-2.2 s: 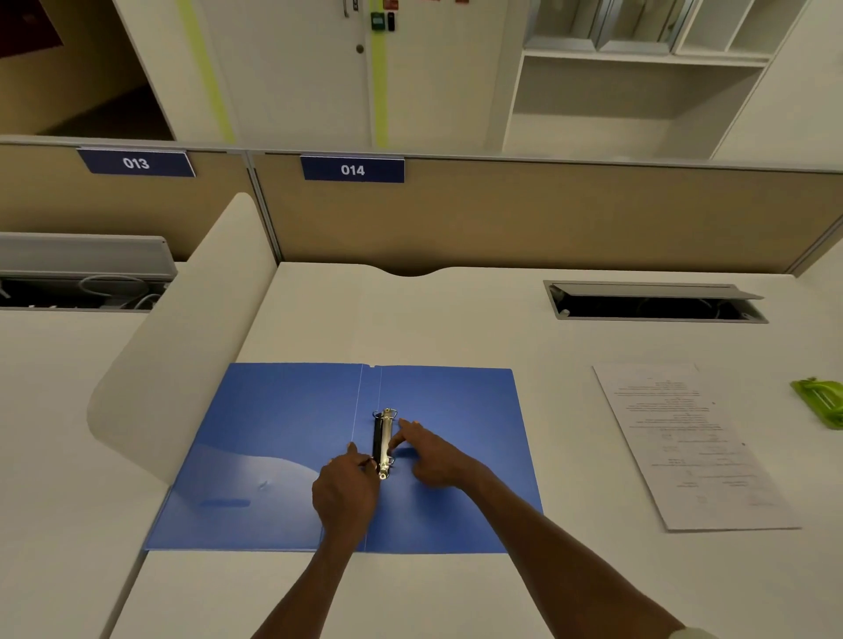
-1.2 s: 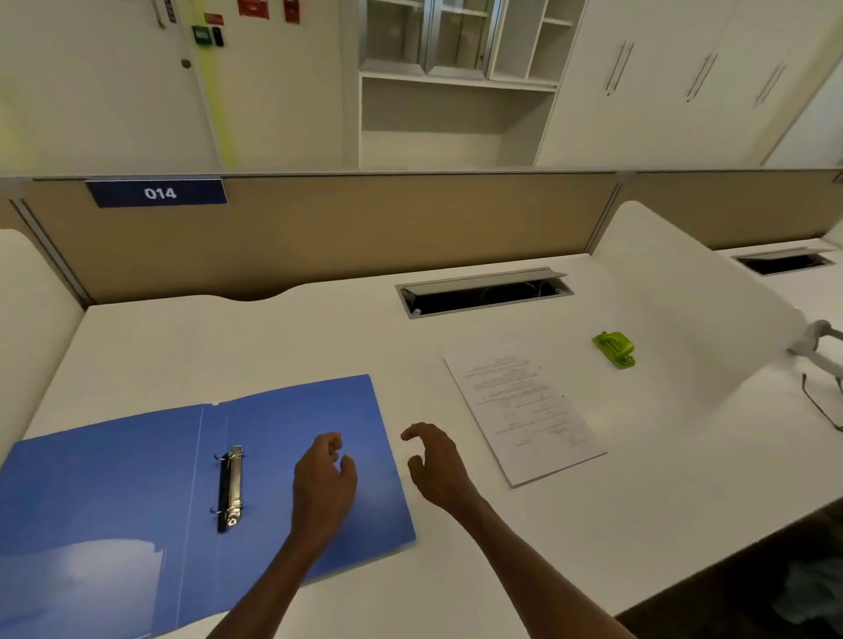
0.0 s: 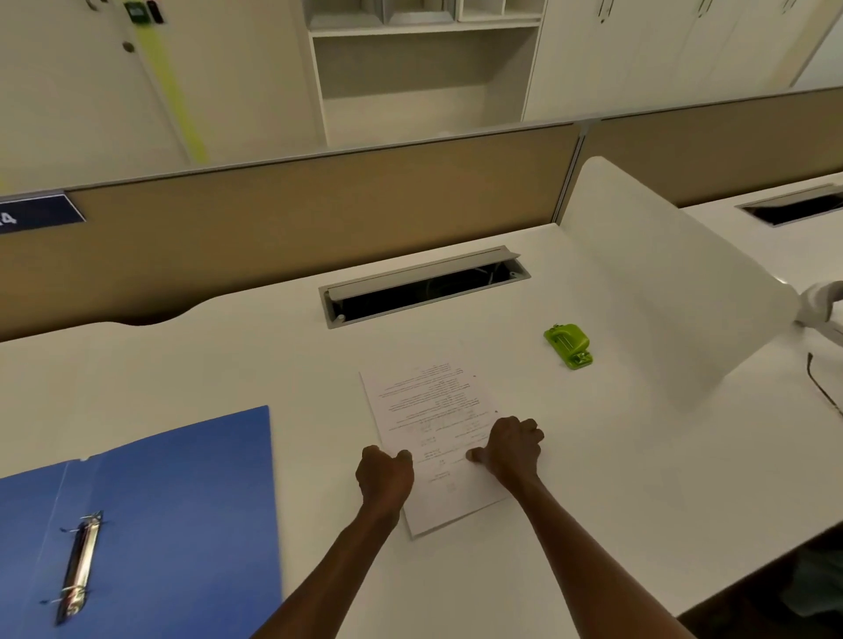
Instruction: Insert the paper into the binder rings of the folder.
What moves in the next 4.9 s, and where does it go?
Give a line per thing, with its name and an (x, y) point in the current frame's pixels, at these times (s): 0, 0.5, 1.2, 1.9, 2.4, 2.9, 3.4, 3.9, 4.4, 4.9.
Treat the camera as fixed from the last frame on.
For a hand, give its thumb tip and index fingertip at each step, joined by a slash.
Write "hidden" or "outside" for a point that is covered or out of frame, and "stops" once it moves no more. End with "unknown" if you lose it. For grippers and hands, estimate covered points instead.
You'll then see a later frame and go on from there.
stack of printed white paper: (435, 441) (437, 436) (409, 394) (403, 377) (407, 364) (385, 379) (403, 358) (432, 347) (440, 375) (418, 365)
left hand: (404, 456)/(382, 455) (409, 456)/(410, 450) (369, 427)/(363, 403) (356, 407)/(345, 388) (339, 377)/(339, 377) (371, 360)/(363, 330) (338, 360)/(261, 320) (366, 368)/(372, 364) (379, 400)/(384, 398) (358, 394)/(359, 386)
right hand: (467, 454)/(507, 433) (466, 453)/(511, 432) (456, 385)/(472, 374) (446, 395)/(446, 368) (449, 370)/(514, 329) (390, 352)/(384, 304) (435, 341)/(437, 345) (478, 358)/(477, 348) (479, 394)/(479, 377) (463, 375)/(473, 359)

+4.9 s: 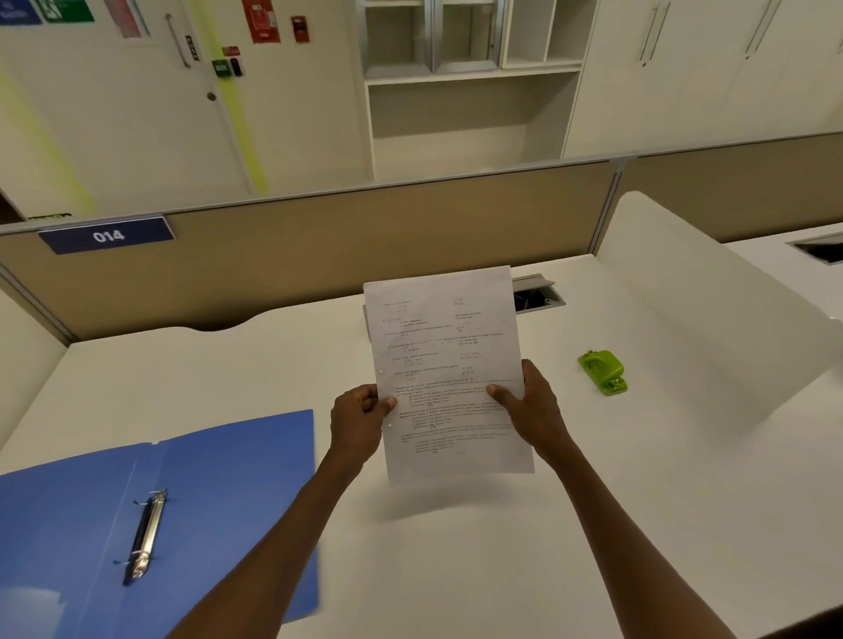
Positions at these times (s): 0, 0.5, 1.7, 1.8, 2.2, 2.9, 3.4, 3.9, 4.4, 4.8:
stack of printed white paper: (449, 375) (353, 416) (204, 501) (202, 502) (208, 501) (210, 505) (206, 506) (208, 512) stops
left hand: (393, 399)/(394, 391) (268, 417)/(281, 414) (134, 490)/(133, 508) (134, 490)/(128, 510) (148, 493)/(131, 514) (149, 514)/(142, 525) (146, 498)/(150, 520) (142, 528)/(140, 538) (131, 557)/(137, 548) (133, 564)/(138, 557)
right hand: (492, 386)/(502, 372) (389, 416)/(401, 400) (230, 488)/(251, 464) (228, 488)/(247, 465) (230, 486)/(247, 465) (234, 482)/(252, 462) (221, 481)/(237, 462) (232, 489)/(252, 468) stops

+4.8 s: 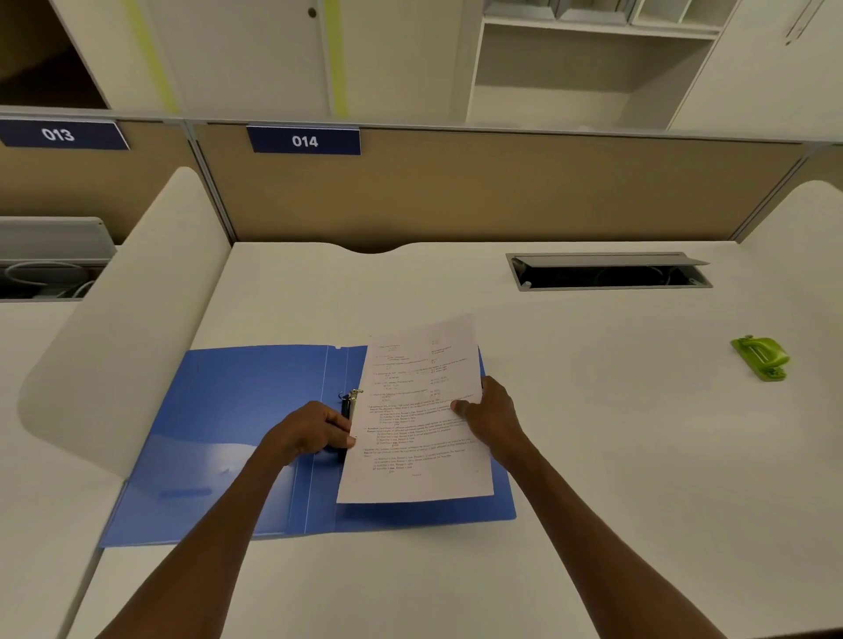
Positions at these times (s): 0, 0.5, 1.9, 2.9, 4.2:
blue ring binder: (316, 451) (316, 451) (320, 436) stops
left hand: (352, 441)/(350, 436) (370, 447)/(351, 437) (329, 448)/(328, 443) (337, 450)/(333, 454) (352, 473)/(351, 477)
right hand: (454, 399)/(467, 385) (465, 415)/(474, 402) (366, 437)/(370, 452) (357, 438)/(373, 448) (429, 469)/(476, 448)

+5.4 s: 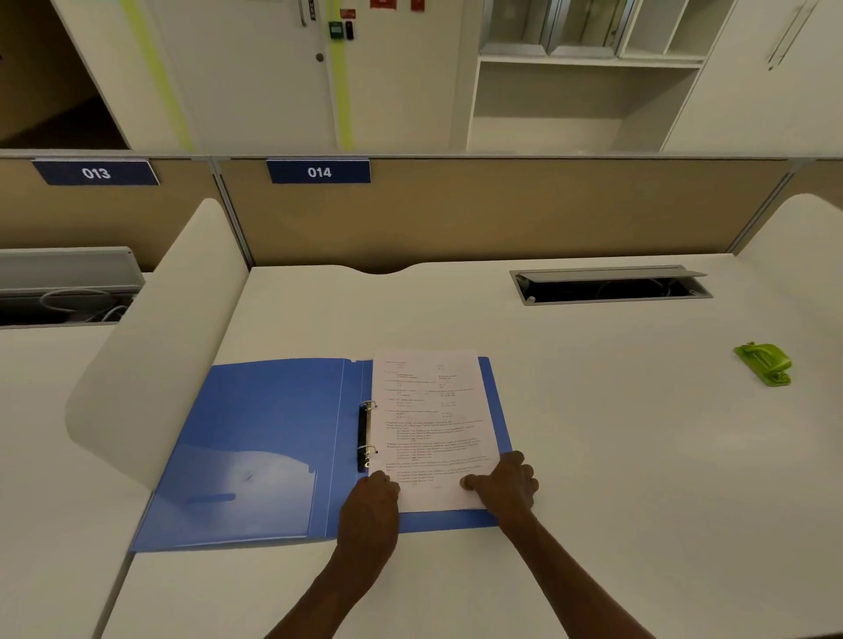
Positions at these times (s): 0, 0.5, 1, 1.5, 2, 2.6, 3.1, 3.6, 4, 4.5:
stack of printed white paper: (432, 426) (426, 424) (426, 429) (402, 427) (403, 433) (402, 434) (403, 433) (400, 432) (380, 431) (372, 435)
left hand: (395, 502)/(391, 494) (441, 418)/(437, 443) (394, 415)/(385, 417) (266, 415)/(257, 417) (276, 440)/(265, 428) (457, 429)/(450, 441) (453, 438)/(439, 435) (384, 418)/(386, 420) (244, 403)/(243, 420) (288, 440)/(274, 432)
right hand: (461, 476)/(501, 459) (435, 455)/(444, 433) (451, 475)/(485, 460) (452, 483)/(497, 457) (453, 481)/(497, 455) (450, 475)/(463, 445) (426, 466)/(458, 445) (483, 473)/(493, 465) stops

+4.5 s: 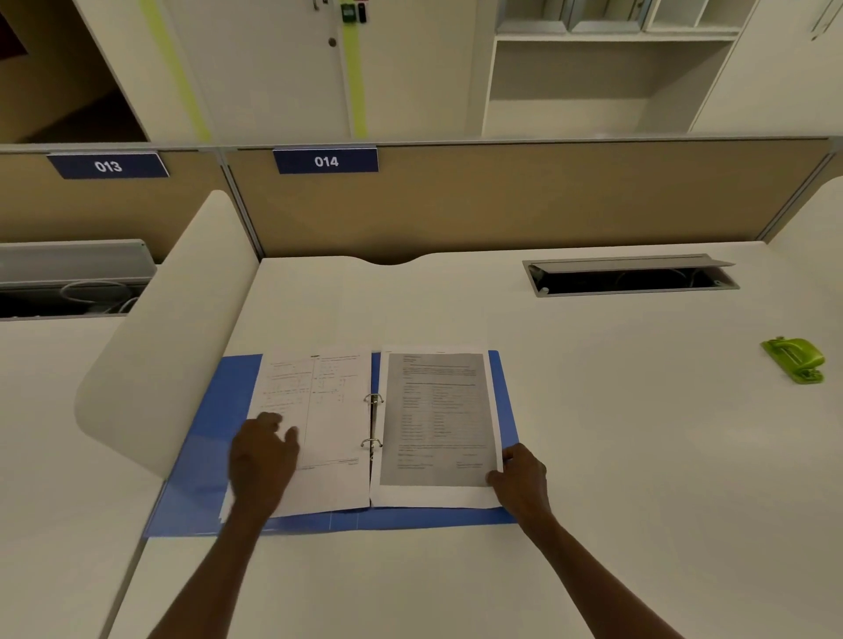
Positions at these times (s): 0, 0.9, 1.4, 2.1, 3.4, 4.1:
stack of printed white paper: (377, 430) (377, 429) (376, 429) (364, 427) (368, 429) (350, 427)
left hand: (293, 433)/(280, 425) (460, 422)/(440, 430) (400, 419)/(396, 436) (253, 416)/(242, 447) (430, 462)/(423, 449) (444, 424)/(434, 435)
right hand: (491, 473)/(501, 463) (418, 508)/(454, 446) (470, 473)/(488, 467) (465, 473)/(491, 460) (461, 461)/(491, 453) (416, 516)/(436, 442)

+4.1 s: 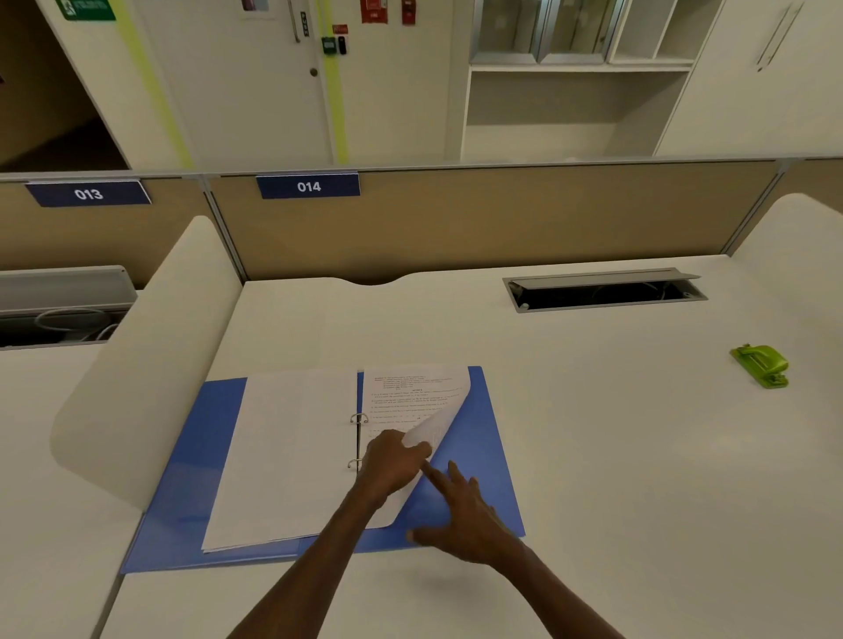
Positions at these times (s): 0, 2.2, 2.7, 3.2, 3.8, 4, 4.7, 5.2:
stack of printed white paper: (336, 448) (296, 453) (290, 445) (391, 372) (417, 442) stops
left hand: (430, 441)/(420, 452) (285, 494)/(210, 498) (240, 458)/(230, 468) (403, 428)/(393, 422) (372, 439)/(354, 434) (374, 436)/(364, 435) (370, 452)/(364, 451) (361, 446)/(346, 459)

